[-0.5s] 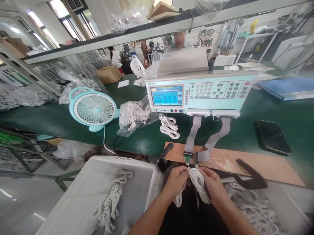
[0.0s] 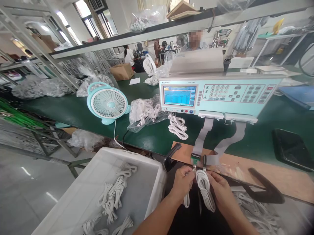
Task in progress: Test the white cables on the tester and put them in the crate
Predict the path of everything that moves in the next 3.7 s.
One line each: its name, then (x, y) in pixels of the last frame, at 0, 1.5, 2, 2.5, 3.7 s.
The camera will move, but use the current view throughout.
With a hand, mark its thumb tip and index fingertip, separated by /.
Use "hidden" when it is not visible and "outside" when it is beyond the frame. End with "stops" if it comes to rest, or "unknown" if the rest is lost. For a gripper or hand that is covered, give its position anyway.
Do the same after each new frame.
coiled white cable: (205, 189) (202, 181) (203, 185) hidden hidden
coiled white cable: (186, 199) hidden hidden (212, 226) (210, 201)
left hand: (195, 172)/(193, 179) (200, 165)/(193, 177) (201, 168)/(197, 179) (207, 194)/(208, 190) (211, 196)/(208, 195)

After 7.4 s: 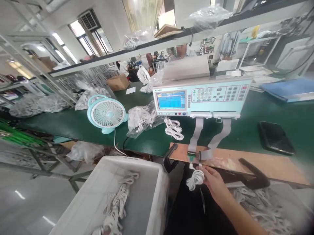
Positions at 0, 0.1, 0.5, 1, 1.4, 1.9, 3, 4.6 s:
coiled white cable: (196, 178) (196, 179) (200, 175) (227, 209) hidden hidden hidden hidden
coiled white cable: hidden hidden (193, 183) (208, 210) (223, 216) (218, 200) (202, 210) (200, 182)
coiled white cable: hidden hidden (184, 182) (197, 209) (211, 213) outside (192, 198) (189, 181)
right hand: (199, 166)/(198, 171) (199, 167)/(198, 172) (200, 166)/(200, 173) (225, 192)/(229, 203) (225, 205)/(217, 190) (216, 193)/(216, 188) unknown

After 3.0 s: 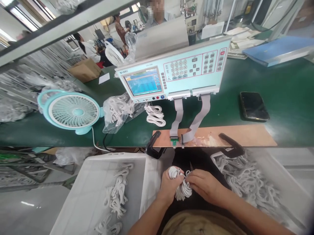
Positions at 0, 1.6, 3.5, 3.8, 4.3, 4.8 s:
coiled white cable: (185, 189) (182, 165) hidden hidden hidden hidden
coiled white cable: (176, 181) (172, 166) (186, 181) (193, 184) (186, 167) (184, 165)
left hand: (184, 176)/(182, 174) (176, 151)/(173, 156) (188, 168)/(184, 163) (199, 173)/(192, 171) (182, 159)/(181, 161) (176, 154)/(177, 162)

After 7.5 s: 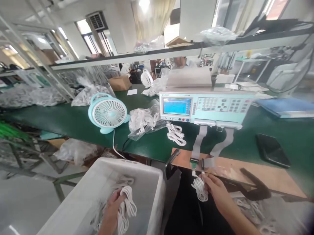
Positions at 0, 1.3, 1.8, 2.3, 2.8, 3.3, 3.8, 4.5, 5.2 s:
coiled white cable: hidden hidden (218, 221) (219, 215) (210, 200) (209, 192) (207, 190) stops
coiled white cable: hidden hidden hidden hidden hidden (194, 207) (192, 190) (192, 200) (195, 198)
right hand: (201, 174)/(199, 179) (239, 234)/(231, 229) outside/(227, 229) (226, 205)/(227, 213) (211, 186)/(210, 191) (207, 177)/(206, 183) (206, 176)/(204, 181) (205, 176)/(201, 176) (204, 175)/(203, 179)

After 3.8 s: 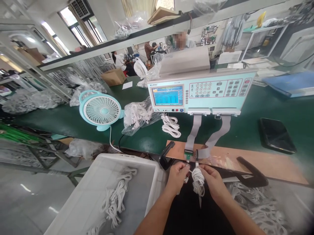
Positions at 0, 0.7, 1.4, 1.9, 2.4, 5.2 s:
coiled white cable: (184, 181) (184, 190) (186, 188) (194, 193) (204, 198) hidden
right hand: (197, 167)/(197, 171) (196, 167)/(193, 167) (196, 167)/(195, 170) (245, 204)/(249, 207) (206, 190)/(204, 193) unknown

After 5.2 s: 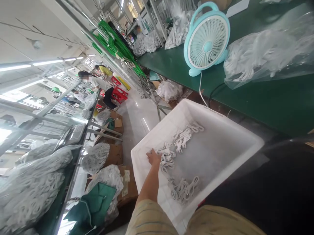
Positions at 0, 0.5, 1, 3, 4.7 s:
coiled white cable: hidden hidden (216, 156) hidden outside
left hand: (163, 152)/(155, 150) (175, 148)/(174, 148) (219, 146)/(224, 133) outside unknown

